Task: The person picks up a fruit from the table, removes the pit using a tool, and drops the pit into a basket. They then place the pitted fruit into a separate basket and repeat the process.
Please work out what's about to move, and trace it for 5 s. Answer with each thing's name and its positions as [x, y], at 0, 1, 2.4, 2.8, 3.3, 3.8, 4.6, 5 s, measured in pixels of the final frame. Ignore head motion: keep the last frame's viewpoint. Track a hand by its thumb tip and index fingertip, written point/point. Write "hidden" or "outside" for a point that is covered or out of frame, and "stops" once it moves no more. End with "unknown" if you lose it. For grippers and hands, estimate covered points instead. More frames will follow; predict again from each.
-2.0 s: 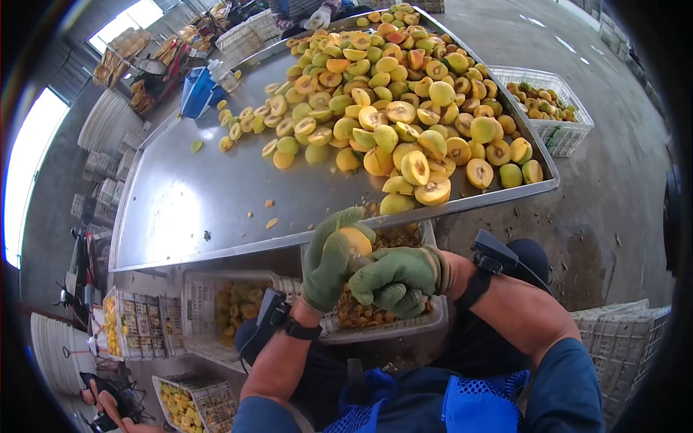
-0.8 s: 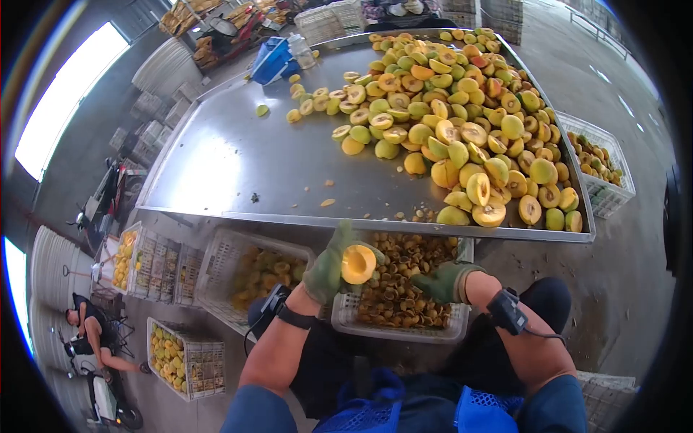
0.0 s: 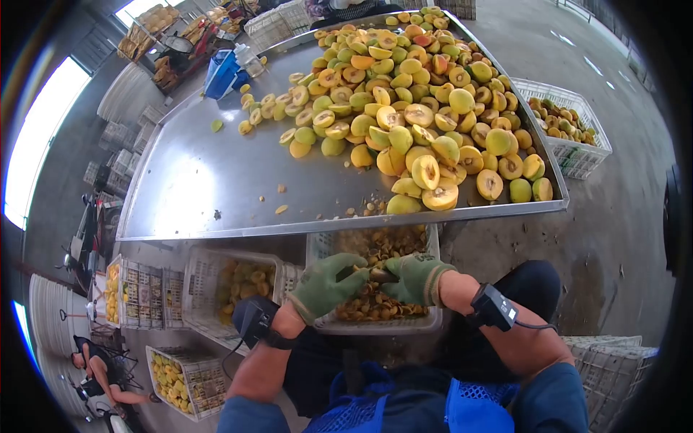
metal pitting knife: [379, 275] [408, 256] [424, 191] [375, 212] [351, 233] [353, 234] hidden hidden
yellow peach half: [426, 172] [426, 172] [390, 190] [347, 221] [334, 230] [342, 229] [351, 231] [351, 231]
left hand: [364, 277]/[362, 264] [328, 269]/[326, 259] [387, 174]/[398, 177] [338, 210]/[357, 196] [309, 212]/[335, 202] [319, 212]/[339, 206] [336, 216]/[350, 210] [338, 219]/[345, 208]
right hand: [384, 290]/[387, 279] [411, 272]/[421, 267] [413, 202]/[409, 213] [364, 223]/[373, 225] [349, 244]/[359, 236] [352, 249]/[363, 239] [372, 248]/[376, 241] [370, 252]/[373, 244]

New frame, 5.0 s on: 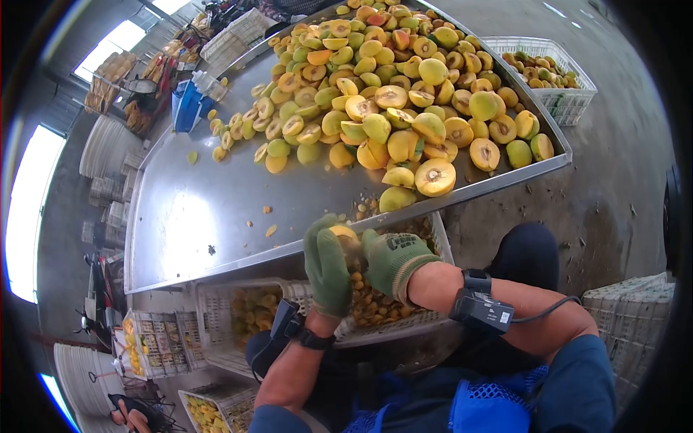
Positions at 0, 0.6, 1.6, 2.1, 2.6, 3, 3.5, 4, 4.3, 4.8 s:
left hand: [325, 234]/[332, 219] [332, 242]/[324, 222] [324, 231]/[334, 218] [329, 231]/[337, 217] [340, 234]/[350, 219] [339, 229]/[354, 224] [338, 230]/[354, 229] [335, 238]/[337, 214] [329, 238]/[345, 220] [322, 239]/[342, 220]
right hand: [370, 260]/[372, 250] [359, 274]/[370, 258] [368, 258]/[371, 249] [363, 265]/[368, 257] [371, 277]/[372, 270] [375, 268]/[376, 261] [366, 282]/[367, 275] [354, 279]/[360, 293] [355, 291]/[360, 305] [354, 288]/[359, 306]

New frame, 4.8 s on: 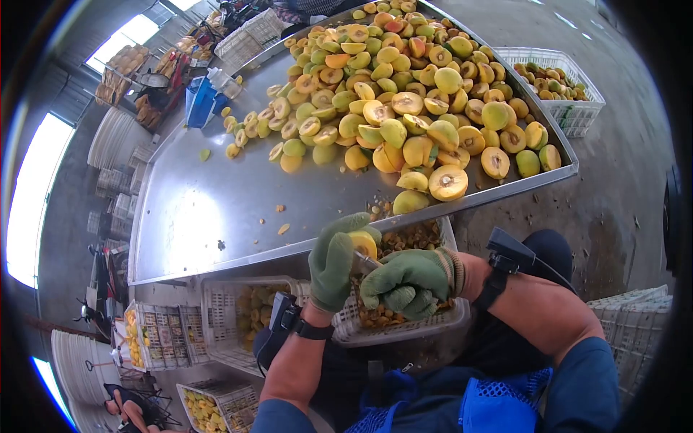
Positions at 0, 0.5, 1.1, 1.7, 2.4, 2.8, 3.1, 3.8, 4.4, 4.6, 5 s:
metal pitting knife: [367, 263] [356, 294] [395, 300] [416, 237] [370, 239] [372, 249] [369, 252] [365, 255] [351, 271] [358, 281] [374, 294]
yellow peach half: [362, 246] [332, 249] [263, 297] hidden hidden hidden hidden hidden hidden hidden hidden
yellow peach half: [413, 181] [413, 181] [413, 181] [361, 174] [346, 232] [355, 236] [357, 236] [355, 237] [344, 254] [352, 262] [356, 274]
left hand: [341, 236]/[359, 219] [316, 251]/[332, 220] [255, 276]/[245, 266] [351, 157]/[368, 158] [317, 213]/[346, 203] [337, 221]/[352, 208] [335, 221]/[351, 214] [326, 227]/[345, 213] [315, 251]/[340, 226] [326, 258]/[352, 239] [344, 278]/[359, 245]
right hand: [370, 285]/[374, 302] [355, 315]/[355, 322] [397, 309]/[411, 303] [416, 256]/[421, 249] [365, 254]/[374, 243] [369, 260]/[373, 243] [367, 267]/[374, 253] [361, 280]/[366, 293] [359, 290]/[367, 309] [369, 298]/[381, 315] [383, 321]/[395, 336]

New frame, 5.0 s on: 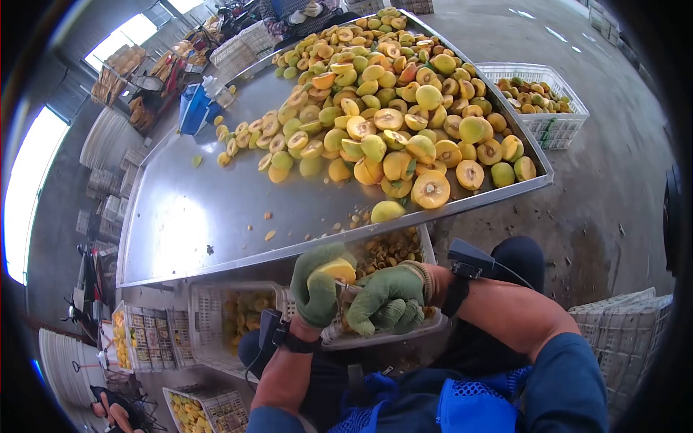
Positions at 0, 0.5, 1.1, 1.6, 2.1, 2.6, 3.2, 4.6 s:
metal pitting knife: [349, 291] [360, 299] [386, 289] [375, 278] [349, 257] [329, 259] [337, 265] [340, 275]
yellow peach half: [334, 274] [294, 274] hidden hidden hidden hidden hidden hidden
yellow-green peach half: [388, 212] [388, 212] [390, 207] [324, 227] [311, 258] [303, 263] [323, 263] [334, 269]
peach pit with flesh: hidden [349, 300] [372, 288] [355, 279] [334, 257] hidden hidden hidden
left hand: [321, 276]/[336, 248] [270, 262]/[302, 261] [406, 212]/[385, 201] [295, 204]/[334, 207] [268, 246]/[308, 241] [260, 253]/[300, 245] [283, 249]/[318, 243] [320, 261]/[335, 253]
right hand: [357, 316]/[368, 330] [353, 314]/[373, 310] [386, 295]/[394, 290] [369, 284]/[386, 279] [352, 271]/[360, 257] [334, 271]/[337, 263] [335, 283]/[348, 275] [338, 287]/[357, 280]

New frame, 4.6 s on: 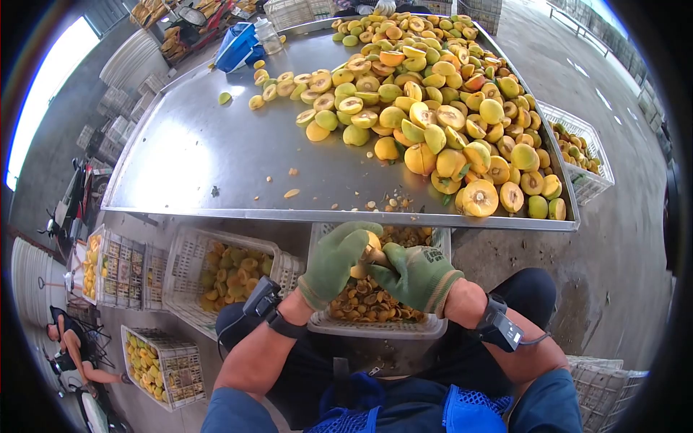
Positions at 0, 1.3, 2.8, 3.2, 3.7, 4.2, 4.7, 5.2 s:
metal pitting knife: [377, 257] [384, 253] hidden [402, 281] [415, 318] [511, 156] [429, 161] [391, 170]
yellow-green peach half: [366, 249] [367, 236] [390, 221] [321, 225] [235, 271] hidden hidden hidden
yellow-green peach half: [434, 139] [434, 139] [434, 139] [434, 139] [434, 139] [433, 139] [355, 149] [374, 200]
left hand: [362, 236]/[377, 232] [375, 233]/[380, 209] [382, 209]/[397, 196] [286, 204]/[331, 201] [248, 267]/[234, 256] [444, 152]/[447, 120] [367, 146]/[373, 134] [373, 181]/[393, 192]
right hand: [373, 270]/[391, 267] [375, 263]/[377, 271] [386, 235]/[392, 277] [389, 302]/[390, 295] [415, 339]/[422, 318] [501, 171]/[492, 180] [422, 179]/[418, 193] [389, 181]/[396, 174]

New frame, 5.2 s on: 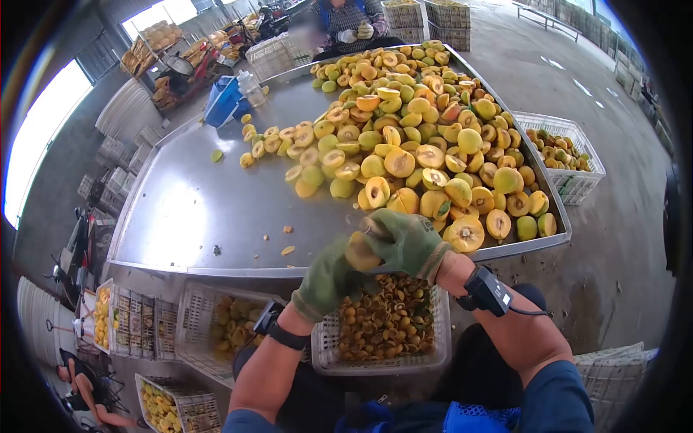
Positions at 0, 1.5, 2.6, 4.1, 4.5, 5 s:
metal pitting knife: [371, 227] hidden [381, 269] [398, 381] [403, 358] [421, 222]
yellow-green peach half: [363, 251] [350, 258] [343, 246] [249, 329] hidden hidden
yellow peach half: [377, 192] [377, 192] [377, 192] [377, 192] [377, 192] [377, 222]
left hand: [353, 243]/[375, 247] [331, 238]/[349, 232] [354, 248]/[359, 221] [263, 336]/[252, 327] [380, 195]/[362, 165] [378, 222]/[368, 211]
right hand: [370, 238]/[377, 230] [363, 284]/[368, 274] [386, 300]/[377, 300] [406, 401]/[415, 380] [410, 372]/[420, 354] [411, 233]/[413, 247]

